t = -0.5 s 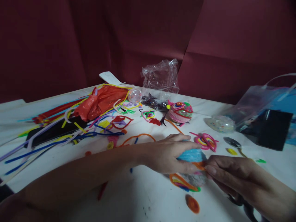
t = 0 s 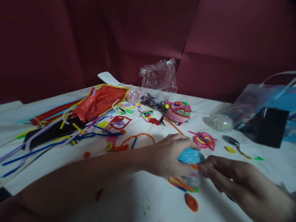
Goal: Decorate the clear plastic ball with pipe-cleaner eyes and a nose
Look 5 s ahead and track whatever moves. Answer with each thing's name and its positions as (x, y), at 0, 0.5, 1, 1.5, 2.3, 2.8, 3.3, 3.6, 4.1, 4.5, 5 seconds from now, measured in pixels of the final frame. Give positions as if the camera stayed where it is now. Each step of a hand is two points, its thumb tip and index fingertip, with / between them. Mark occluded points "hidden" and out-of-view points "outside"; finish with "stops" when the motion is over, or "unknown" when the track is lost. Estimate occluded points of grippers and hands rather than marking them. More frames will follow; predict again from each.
clear plastic ball decorated with blue and orange pipe cleaners: (187, 168) (185, 161) (181, 158) (182, 158) (179, 163) (179, 164) (179, 161) (179, 160) (175, 159) stops
short orange pipe-cleaner piece: (195, 166) (192, 157) (190, 149) (190, 149) (183, 155) (184, 158) (183, 157) (181, 154) (178, 154) (177, 153) (176, 153)
left hand: (195, 173)/(202, 150) (190, 161)/(190, 142) (183, 156)/(186, 140) (183, 158)/(184, 139) (176, 170)/(181, 145) (184, 178)/(183, 147) (177, 167)/(191, 147) (177, 162)/(195, 152) (178, 151)/(188, 151) (179, 153)/(189, 149) (180, 151)/(186, 148)

